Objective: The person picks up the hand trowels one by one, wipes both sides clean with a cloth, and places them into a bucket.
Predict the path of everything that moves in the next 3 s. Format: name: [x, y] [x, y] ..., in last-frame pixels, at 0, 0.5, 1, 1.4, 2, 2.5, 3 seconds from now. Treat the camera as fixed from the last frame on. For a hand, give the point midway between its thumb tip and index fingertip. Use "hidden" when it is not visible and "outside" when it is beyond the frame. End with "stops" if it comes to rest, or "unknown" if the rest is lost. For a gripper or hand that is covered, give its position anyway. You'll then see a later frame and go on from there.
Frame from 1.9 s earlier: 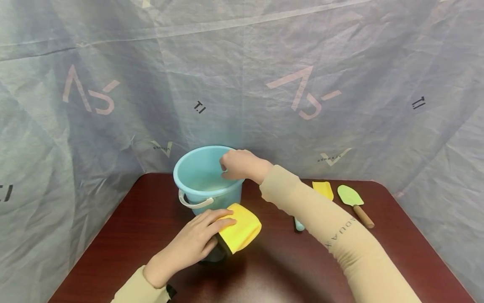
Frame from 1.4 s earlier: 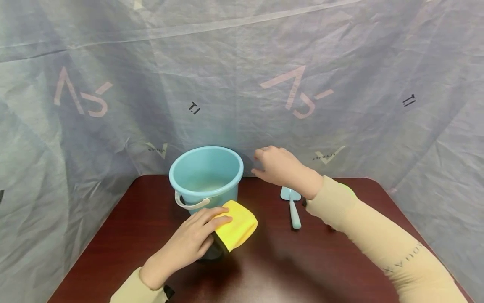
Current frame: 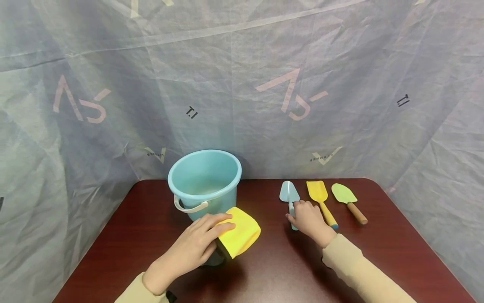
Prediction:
yellow cloth with black trim: [236, 235] [235, 235] [236, 234] [234, 230] [232, 227] [230, 221] [224, 208]
light blue trowel: [291, 204] [291, 203] [291, 203] [295, 204] [299, 200] [297, 196] [290, 195]
left hand: [225, 233] [223, 233] [224, 232] [222, 228] [220, 223] [217, 219] [212, 206]
right hand: [292, 214] [294, 217] [297, 213] [303, 213] [311, 210] stops

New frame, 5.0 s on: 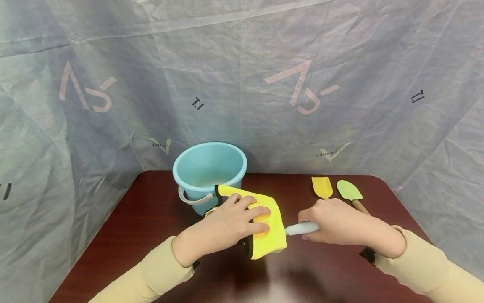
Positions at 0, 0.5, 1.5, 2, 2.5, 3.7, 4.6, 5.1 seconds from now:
yellow cloth with black trim: [259, 220] [257, 220] [247, 223] [240, 223] [232, 223] [212, 226] [241, 211] [256, 218]
left hand: [259, 227] [258, 227] [246, 230] [235, 230] [225, 230] [203, 222] [233, 204] [251, 213]
right hand: [311, 236] [310, 236] [314, 235] [319, 234] [322, 233] [322, 234] [318, 235] [315, 236]

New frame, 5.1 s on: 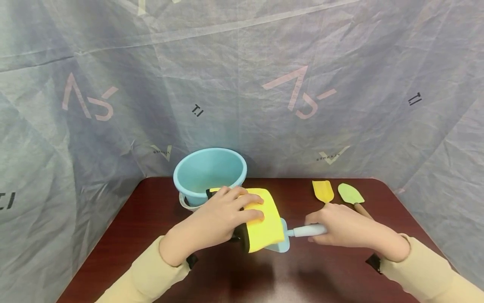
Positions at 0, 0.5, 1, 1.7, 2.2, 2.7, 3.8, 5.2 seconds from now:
yellow cloth with black trim: [255, 221] [262, 227] [264, 228] [262, 228] [258, 230] [253, 231] [237, 239] [227, 215]
light blue trowel: [287, 233] [290, 231] [290, 234] [288, 237] [288, 237] [291, 238] [297, 234] [294, 233]
left hand: [250, 217] [257, 225] [261, 234] [263, 236] [259, 239] [250, 240] [230, 237] [215, 210]
right hand: [315, 239] [313, 237] [315, 239] [313, 241] [317, 241] [318, 242] [326, 239] [322, 238]

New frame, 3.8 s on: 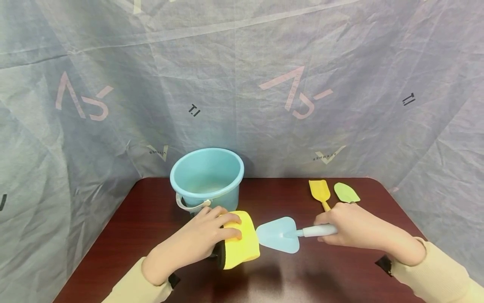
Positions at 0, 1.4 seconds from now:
yellow cloth with black trim: [235, 239] [225, 216]
left hand: [228, 237] [213, 210]

